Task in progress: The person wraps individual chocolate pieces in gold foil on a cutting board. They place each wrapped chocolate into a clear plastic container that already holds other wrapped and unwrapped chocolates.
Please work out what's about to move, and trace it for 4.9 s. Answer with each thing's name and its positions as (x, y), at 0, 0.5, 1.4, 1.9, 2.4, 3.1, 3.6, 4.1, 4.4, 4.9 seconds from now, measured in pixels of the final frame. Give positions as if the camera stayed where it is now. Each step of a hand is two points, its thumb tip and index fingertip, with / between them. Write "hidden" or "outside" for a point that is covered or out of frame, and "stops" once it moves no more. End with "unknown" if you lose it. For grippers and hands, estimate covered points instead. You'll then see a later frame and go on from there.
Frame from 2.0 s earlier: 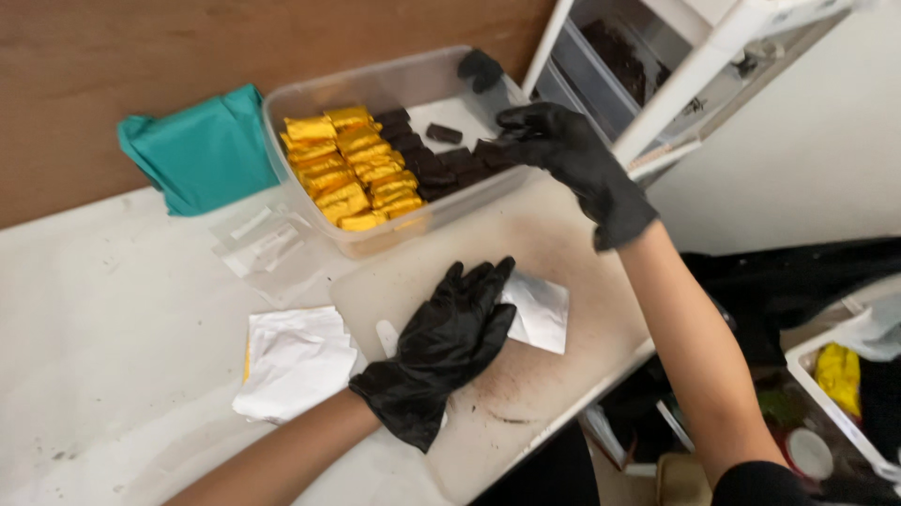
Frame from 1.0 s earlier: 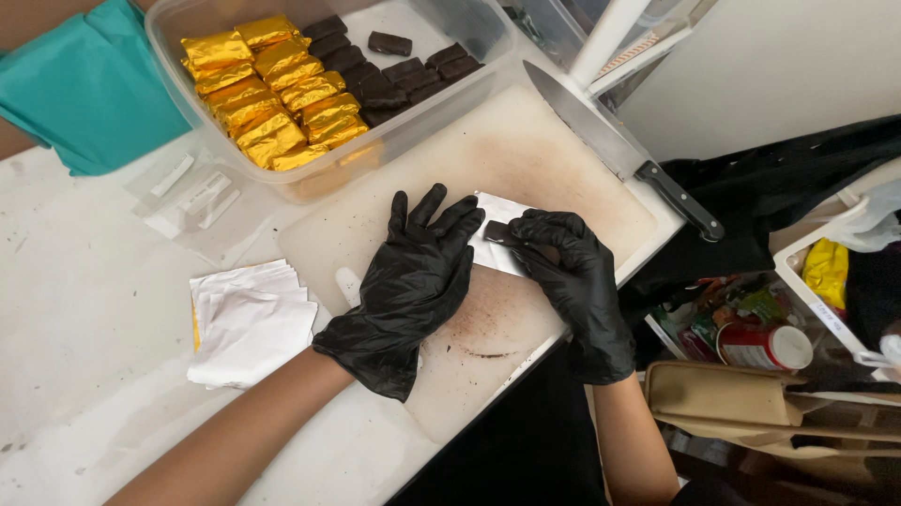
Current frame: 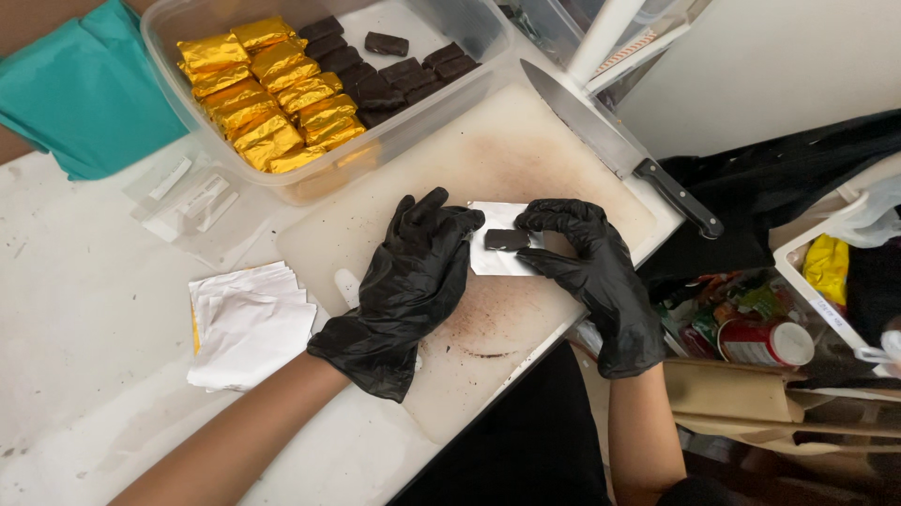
gold foil wrapper with white backing: (504, 239) (506, 241) (510, 245) (505, 253) (507, 253) (515, 254) (518, 252) (510, 254) stops
left hand: (466, 257)/(481, 217) (476, 263)/(496, 234) (493, 285)/(510, 241) (464, 256)/(475, 195) (497, 253)/(494, 232) (494, 269)/(496, 236) (488, 280)/(499, 240) (482, 288)/(500, 245) (488, 286)/(503, 244) (494, 278)/(509, 229)
right hand: (512, 255)/(537, 210) (520, 240)/(536, 190) (533, 229)/(528, 199) (541, 242)/(530, 225) (524, 251)/(530, 229) (523, 258)/(533, 230) (552, 257)/(553, 220) (531, 273)/(522, 226) (512, 275)/(502, 235) (516, 265)/(504, 229)

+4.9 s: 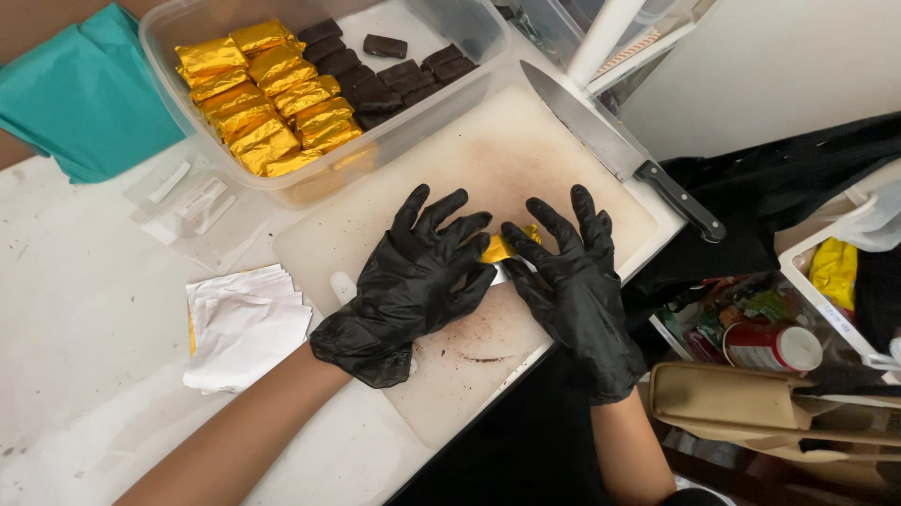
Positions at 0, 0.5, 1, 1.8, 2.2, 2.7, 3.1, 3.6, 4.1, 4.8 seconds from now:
gold foil wrapper with white backing: (501, 250) (498, 252) (501, 252) (498, 254) (500, 253) (499, 252) (509, 259) (514, 248) (516, 244) (516, 239)
right hand: (512, 265)/(500, 228) (517, 274)/(504, 229) (516, 274)/(516, 226) (500, 260)/(501, 225) (505, 258)/(505, 221) (502, 263)/(506, 219) (501, 261)/(504, 221) (542, 285)/(536, 252) (534, 262)/(529, 248) (515, 264)/(515, 246)

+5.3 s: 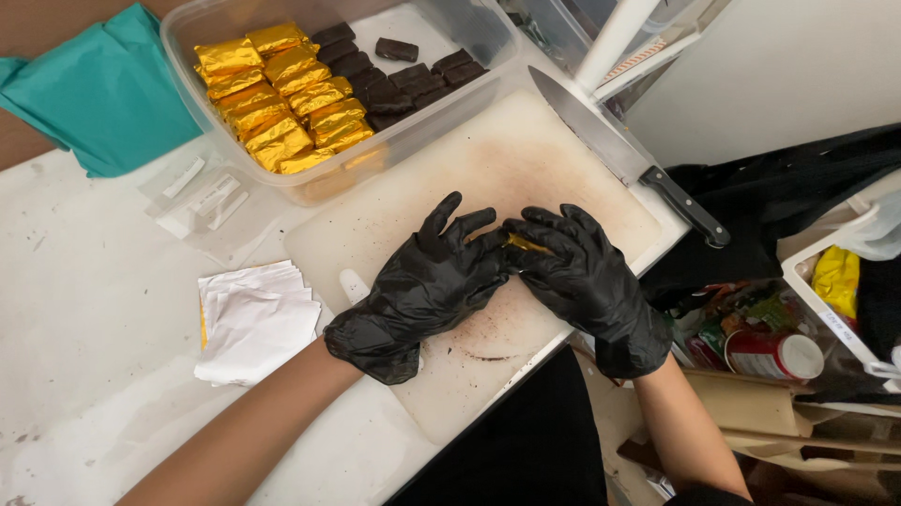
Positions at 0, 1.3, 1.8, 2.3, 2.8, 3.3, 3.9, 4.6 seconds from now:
gold foil wrapper with white backing: (521, 245) (500, 249) (505, 249) (510, 248) (508, 247) (500, 245) (517, 248) (506, 248)
left hand: (496, 274)/(506, 253) (499, 262)/(508, 222) (508, 276)/(512, 214) (497, 261)/(507, 245) (496, 263)/(487, 239) (495, 236)/(474, 187) (507, 286)/(518, 250) (507, 258)/(507, 202)
right hand: (511, 278)/(510, 236) (523, 274)/(514, 243) (524, 269)/(516, 253) (526, 258)/(520, 242) (524, 256)/(522, 236) (523, 259)/(527, 227) (518, 248)/(523, 224) (511, 242)/(525, 220)

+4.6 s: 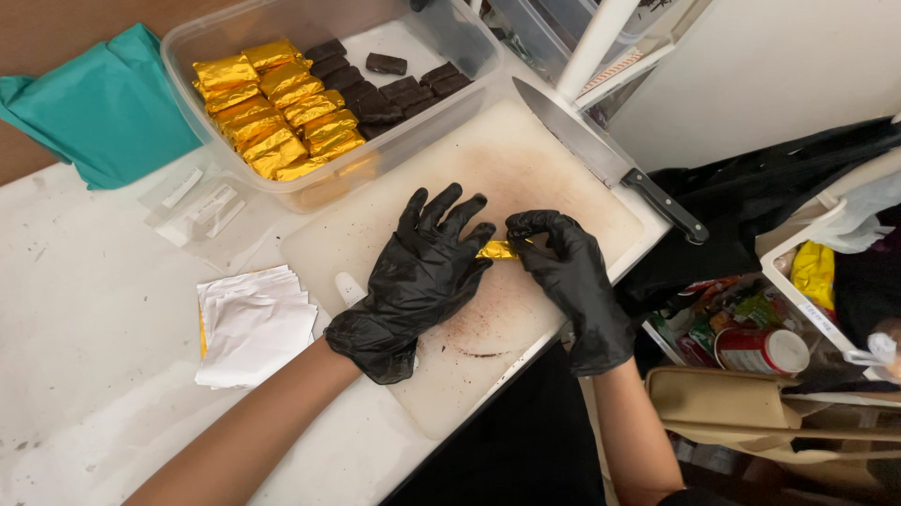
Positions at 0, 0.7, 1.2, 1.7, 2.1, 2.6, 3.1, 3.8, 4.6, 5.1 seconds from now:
gold foil wrapper with white backing: (498, 249) (495, 234) (495, 239) (493, 235) (493, 234) (488, 235) stops
left hand: (499, 257)/(498, 204) (482, 275)/(488, 226) (500, 264)/(484, 205) (460, 268)/(491, 239) (454, 267)/(499, 236) (455, 274)/(494, 235) (485, 311)/(498, 243) (494, 300)/(497, 235) (506, 284)/(500, 225) (494, 283)/(485, 224)
right hand: (502, 244)/(515, 223) (509, 266)/(526, 238) (513, 257)/(517, 225) (519, 241)/(505, 221) (516, 241)/(504, 218) (488, 253)/(506, 220) (488, 238)/(499, 220) (505, 259)/(515, 235) (500, 264)/(511, 259) (502, 256)/(516, 237)

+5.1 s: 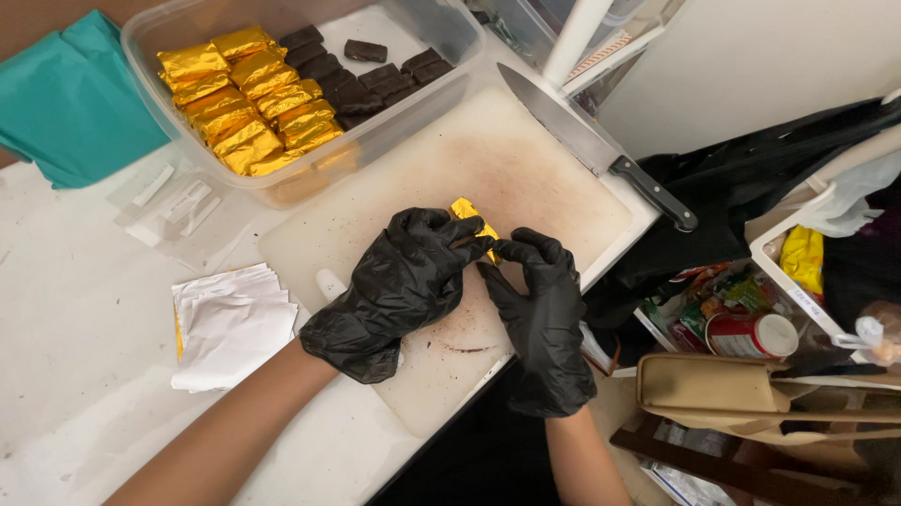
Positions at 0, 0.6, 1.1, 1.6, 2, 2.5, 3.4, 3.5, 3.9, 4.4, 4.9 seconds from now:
gold foil wrapper with white backing: (476, 228) (483, 230) (482, 229) (481, 228) (483, 233) (480, 230) (472, 232) (471, 231) (462, 218) (466, 209) (471, 212)
left hand: (485, 278)/(475, 217) (484, 274)/(481, 215) (479, 274)/(481, 219) (476, 272)/(483, 223) (475, 267)/(486, 224) (474, 261)/(476, 222) (470, 249)/(454, 224) (471, 249)/(454, 227) (470, 240)/(447, 228) (471, 226)/(446, 230) (462, 229)/(438, 247)
right hand: (492, 249)/(507, 229) (508, 261)/(517, 245) (501, 271)/(512, 235) (483, 273)/(496, 247) (509, 242)/(516, 218) (493, 247)/(503, 225) (475, 256)/(483, 235) (479, 249)/(483, 239) (475, 258)/(478, 240) (473, 246)/(478, 230) (488, 240)/(477, 228)

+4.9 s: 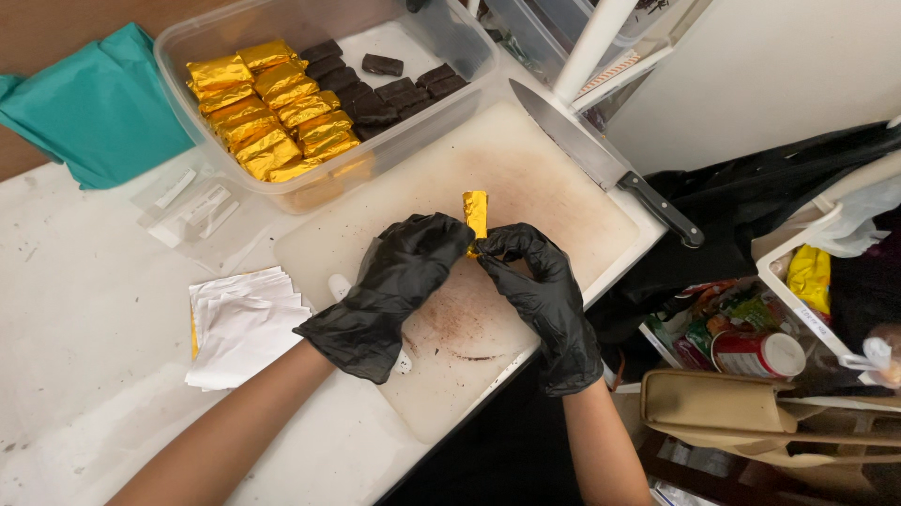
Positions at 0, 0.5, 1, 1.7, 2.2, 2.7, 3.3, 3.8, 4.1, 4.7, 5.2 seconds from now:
gold foil wrapper with white backing: (476, 221) (481, 227) (496, 232) (482, 234) (469, 253) (474, 251) stops
left hand: (466, 238)/(442, 254) (477, 253)/(468, 230) (485, 266)/(472, 236) (494, 272)/(479, 204) (469, 258)/(461, 223) (472, 246)/(456, 213) (473, 250)/(458, 214) (472, 256)/(460, 217) (472, 261)/(460, 219) (474, 263)/(463, 218) (474, 271)/(464, 222)
right hand: (491, 249)/(481, 237) (507, 254)/(484, 229) (474, 257)/(503, 199) (488, 239)/(501, 211) (466, 264)/(484, 237) (475, 244)/(488, 231) (477, 247)/(492, 231) (478, 236)/(485, 234) (482, 247)/(493, 236) (475, 259)/(492, 244) (485, 259)/(487, 240)

